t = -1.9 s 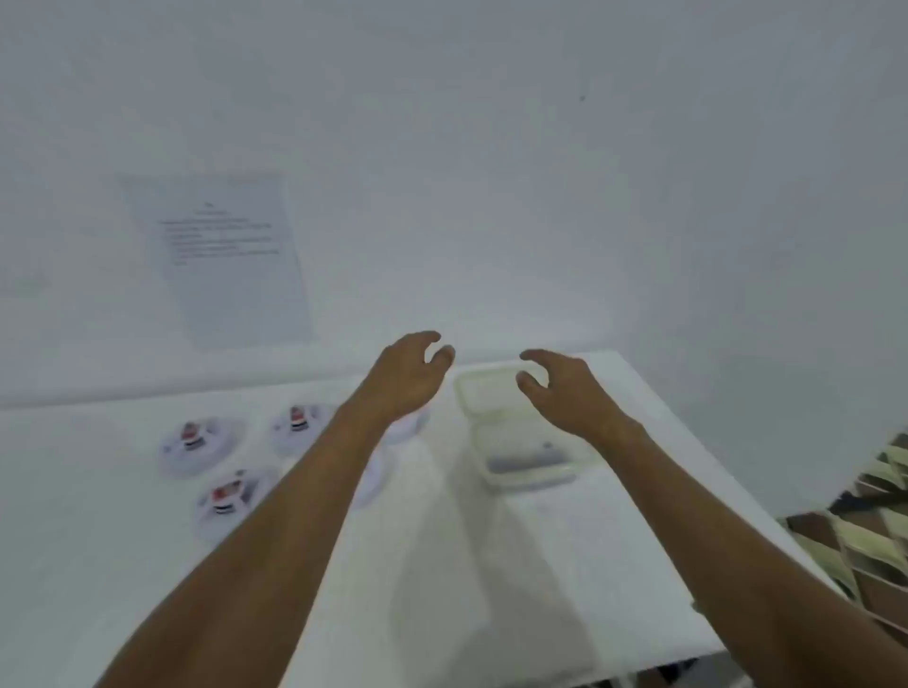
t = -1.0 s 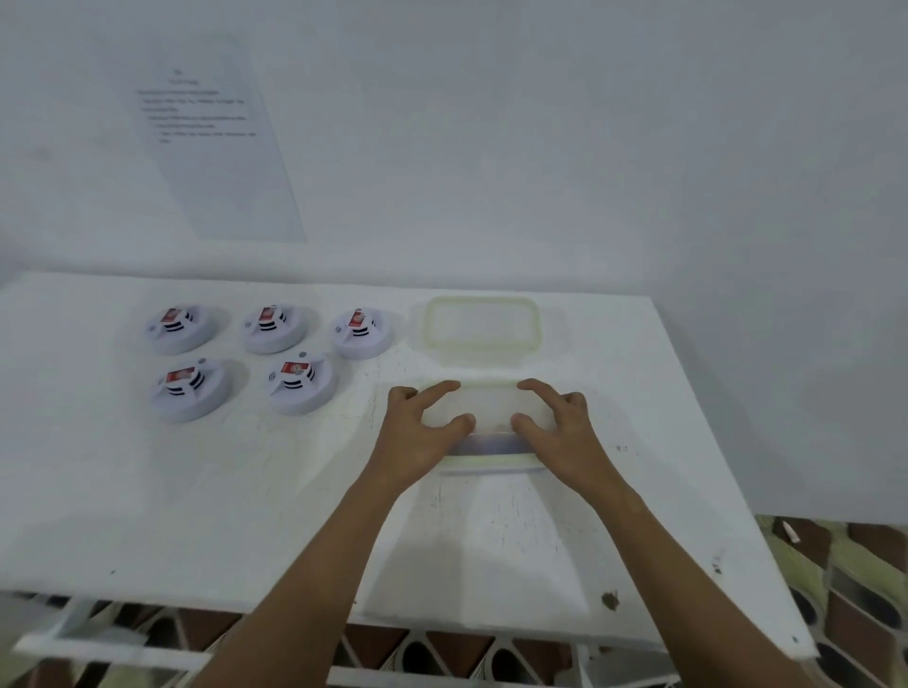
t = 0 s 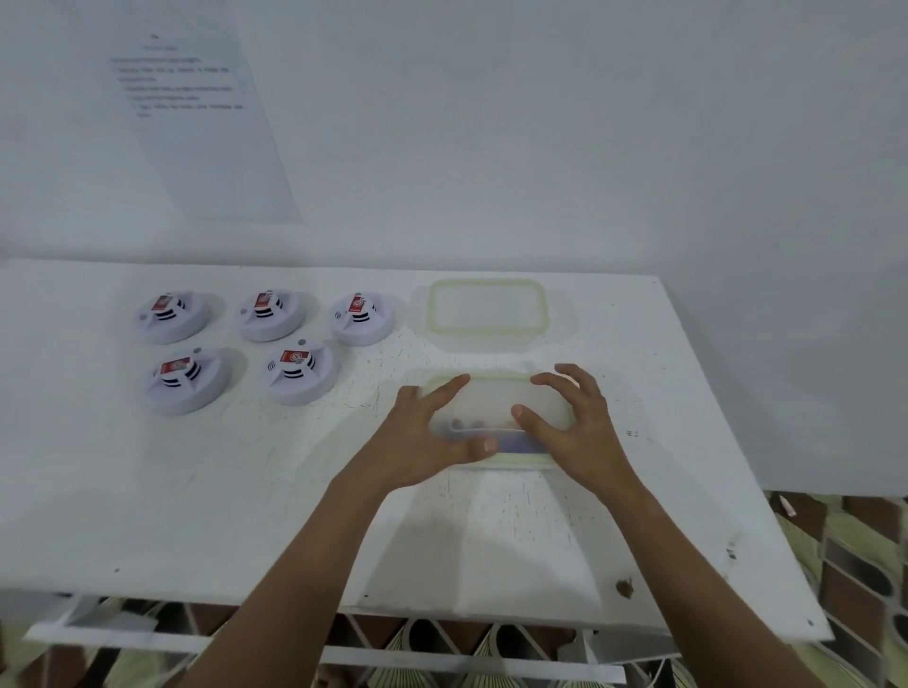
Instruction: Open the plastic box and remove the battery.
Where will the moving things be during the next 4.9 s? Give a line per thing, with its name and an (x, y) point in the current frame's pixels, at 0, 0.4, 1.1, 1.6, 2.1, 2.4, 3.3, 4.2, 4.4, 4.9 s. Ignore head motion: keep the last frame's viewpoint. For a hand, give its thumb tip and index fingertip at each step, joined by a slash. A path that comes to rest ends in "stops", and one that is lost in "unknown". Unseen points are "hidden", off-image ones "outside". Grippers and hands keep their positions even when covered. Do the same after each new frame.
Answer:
clear plastic box of batteries: (497, 433) (494, 437) (489, 439) (495, 442) (492, 396) stops
green-rimmed plastic lid: (497, 418) (494, 427) (490, 428) (495, 429) (490, 399) (493, 378) (489, 495) stops
left hand: (494, 445)/(467, 374) (469, 390)/(457, 365) (481, 404)/(470, 375) (484, 384)/(478, 354) (457, 380)/(438, 364) (463, 359)/(442, 344) (456, 489)/(420, 446) (467, 282)/(453, 264) (461, 292)/(448, 279) (478, 283)/(463, 269)
right hand: (514, 412)/(525, 384) (494, 444)/(506, 383) (490, 407)/(492, 385) (491, 408)/(484, 375) (526, 393)/(550, 360) (522, 369)/(547, 338) (519, 500)/(547, 452) (514, 301)/(532, 269) (514, 302)/(531, 279) (509, 285)/(523, 273)

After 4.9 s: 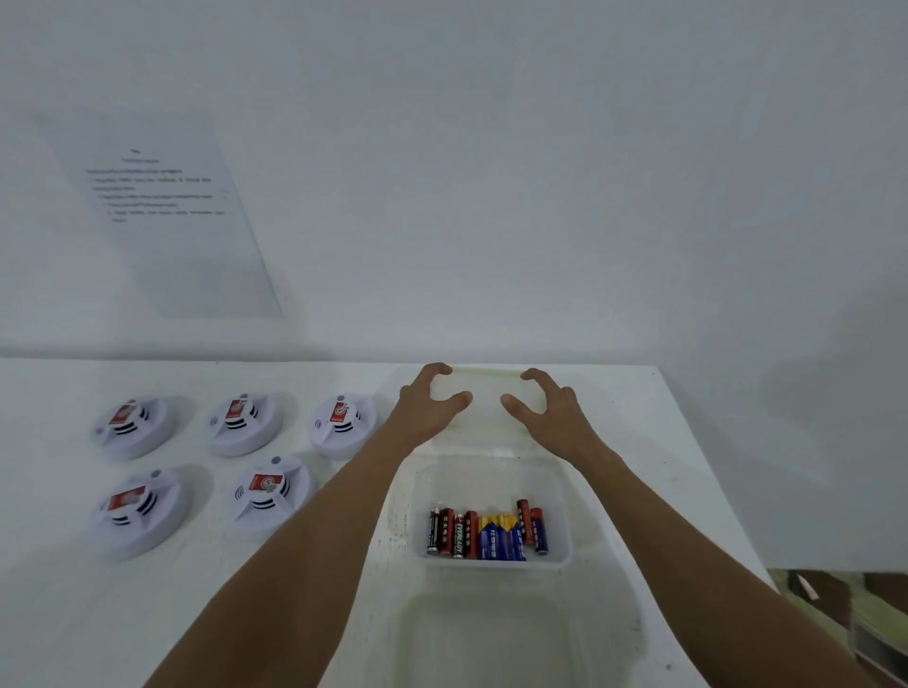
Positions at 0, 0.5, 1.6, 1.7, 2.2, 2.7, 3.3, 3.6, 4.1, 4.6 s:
green-rimmed plastic lid: (485, 403) (489, 402) (484, 408) (485, 407) (483, 404) (488, 406) (489, 411) (489, 413) (514, 504) (500, 673)
left hand: (471, 391)/(454, 373) (487, 407)/(457, 370) (474, 381)/(460, 360) (474, 381)/(460, 360) (471, 377)/(462, 357) (470, 396)/(445, 365) (474, 412)/(449, 377) (473, 416)/(445, 381) (492, 534)/(447, 445) outside/(428, 601)
right hand: (504, 395)/(519, 376) (501, 399)/(513, 372) (491, 385)/(493, 366) (491, 386)/(494, 367) (486, 386)/(492, 364) (511, 397)/(543, 369) (523, 398)/(518, 384) (509, 405)/(523, 383) (564, 506)/(580, 450) outside/(561, 607)

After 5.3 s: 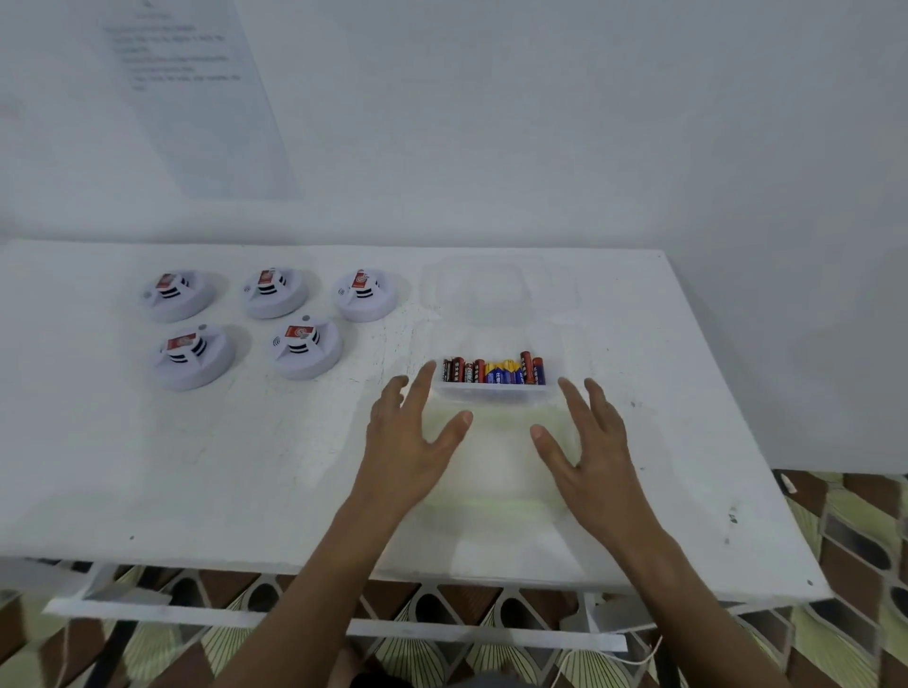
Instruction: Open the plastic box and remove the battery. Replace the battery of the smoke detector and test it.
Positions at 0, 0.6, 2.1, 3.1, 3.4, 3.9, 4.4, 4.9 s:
clear plastic box of batteries: (494, 363) (495, 356) (479, 341) stops
round white smoke detector: (306, 346) (306, 346) (306, 346) (334, 328) (337, 320) (337, 333) (345, 336) (344, 333)
white mounting plate: hidden hidden hidden hidden (317, 312) (322, 323) stops
red and dark blue battery: (539, 370) (537, 357) (531, 352) stops
left hand: (467, 409)/(430, 357) (477, 365)/(427, 327) (268, 357)/(258, 314) (278, 333)/(274, 272) (302, 335)/(309, 284) (295, 351)/(318, 297) (304, 355)/(326, 296) (316, 352)/(319, 296)
right hand: (536, 429)/(562, 373) (526, 372)/(561, 337) (300, 354)/(338, 306) (317, 371)/(320, 282) (329, 372)/(327, 287) (335, 388)/(323, 296) (340, 389)/(331, 298) (325, 381)/(328, 296)

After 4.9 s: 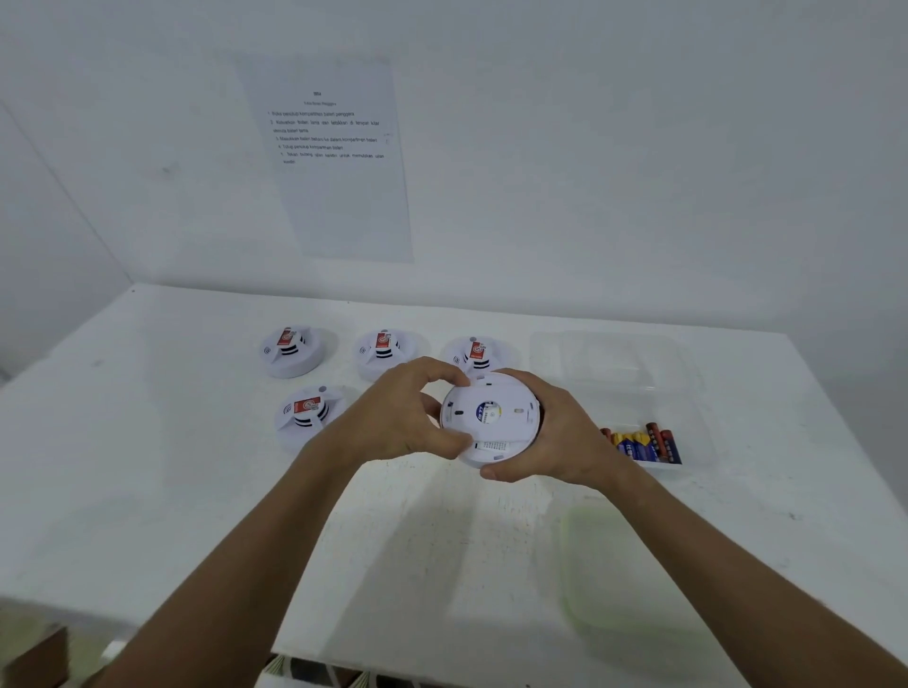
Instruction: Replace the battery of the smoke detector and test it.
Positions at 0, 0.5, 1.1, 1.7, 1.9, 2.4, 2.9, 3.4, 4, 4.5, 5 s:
round white smoke detector: (491, 418) (496, 428) (487, 438) (489, 435) (502, 426) (500, 434) (549, 422) (677, 419) (701, 397) (702, 375) (718, 377)
white mounting plate: (488, 411) (493, 422) (483, 428) (465, 406) (407, 398) (416, 460) stops
green battery: hidden hidden hidden hidden (475, 420) (470, 425) (514, 416) (644, 415) (670, 395) (642, 333) (585, 363)
blue and yellow battery: hidden hidden hidden hidden (487, 421) (482, 426) (525, 417) (659, 415) (683, 388) (689, 368) (706, 370)
left hand: (472, 441)/(472, 380) (471, 450)/(480, 385) (466, 469)/(457, 405) (454, 450)/(436, 396) (405, 438)/(384, 408) (404, 493)/(387, 468) (502, 440)/(512, 410) (638, 444)/(636, 409) (679, 409)/(671, 387) (622, 328)/(618, 320) (587, 347)/(585, 351)
right hand: (484, 474)/(483, 381) (494, 487)/(486, 385) (488, 492)/(474, 399) (488, 489)/(474, 401) (505, 486)/(492, 392) (501, 501)/(495, 397) (547, 485)/(531, 383) (679, 480)/(646, 384) (699, 453)/(672, 366) (694, 433)/(681, 347) (710, 431)/(700, 351)

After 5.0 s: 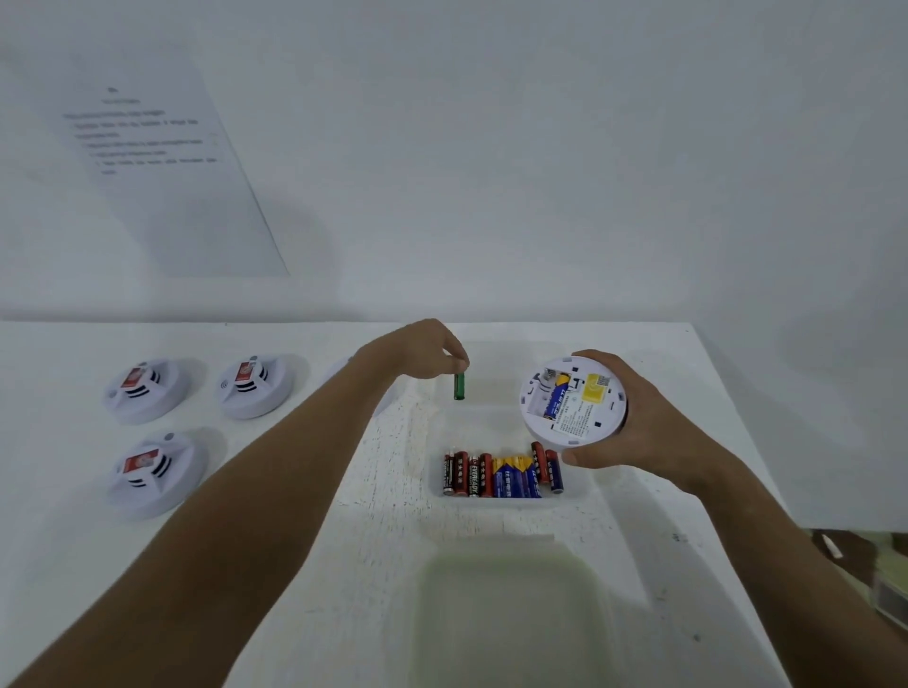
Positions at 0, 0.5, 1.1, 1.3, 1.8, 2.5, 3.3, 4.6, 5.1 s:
round white smoke detector: (573, 401) (564, 403) (556, 399) (546, 403) (545, 393) (569, 404) (640, 438) (611, 455) (628, 453)
blue and yellow battery: (556, 396) (548, 398) (534, 397) (526, 400) (519, 379) (472, 391) stops
left hand: (465, 363)/(468, 366) (459, 368)/(465, 370) (528, 410)/(537, 370) (523, 419)/(530, 380) (534, 371)/(510, 358) (482, 376)/(471, 369) (534, 462)/(517, 428) (595, 526)/(598, 411) (596, 474)/(594, 406)
right hand: (569, 463)/(562, 369) (562, 464)/(554, 372) (555, 465)/(536, 364) (545, 467)/(527, 372) (540, 450)/(531, 358) (565, 462)/(559, 373) (640, 510)/(625, 397) (614, 526)/(589, 407) (634, 526)/(605, 412)

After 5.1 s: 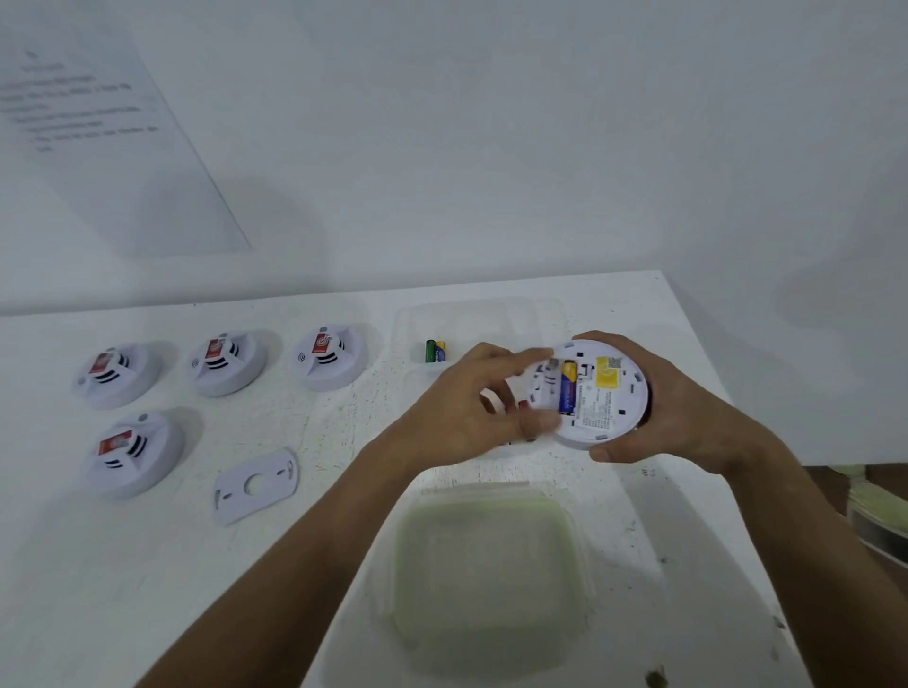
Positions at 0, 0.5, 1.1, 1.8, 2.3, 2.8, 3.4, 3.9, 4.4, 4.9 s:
round white smoke detector: (590, 393) (635, 408) (600, 406) (471, 398) (305, 438) (308, 432) (319, 455) (298, 452) (290, 446) (286, 446)
white mounting plate: (255, 485) (255, 485) (255, 485) (255, 485) (255, 485) (254, 482) (226, 469) (284, 451) (293, 440) (290, 437)
blue and yellow battery: (567, 387) (613, 402) (580, 399) (449, 398) (284, 440) (289, 431) (301, 454) hidden hidden hidden
red and dark blue battery: hidden (526, 416) (510, 361) (436, 399) (283, 439) (290, 430) (301, 453) hidden hidden hidden
left hand: (556, 413)/(555, 350) (540, 427)/(520, 411) (509, 352)/(509, 324) (437, 422)/(431, 385) (275, 457)/(247, 378) (257, 519)/(241, 448) (227, 504)/(204, 485) (270, 495)/(282, 417) (258, 489)/(273, 407) (240, 469)/(250, 382)
right hand: (597, 461)/(567, 356) (642, 478)/(614, 372) (608, 475)/(582, 367) (484, 469)/(446, 361) (322, 509)/(282, 400) (318, 507)/(291, 395) (332, 528)/(304, 418) (310, 520)/(275, 411) (307, 512)/(278, 406) (299, 518)/(276, 401)

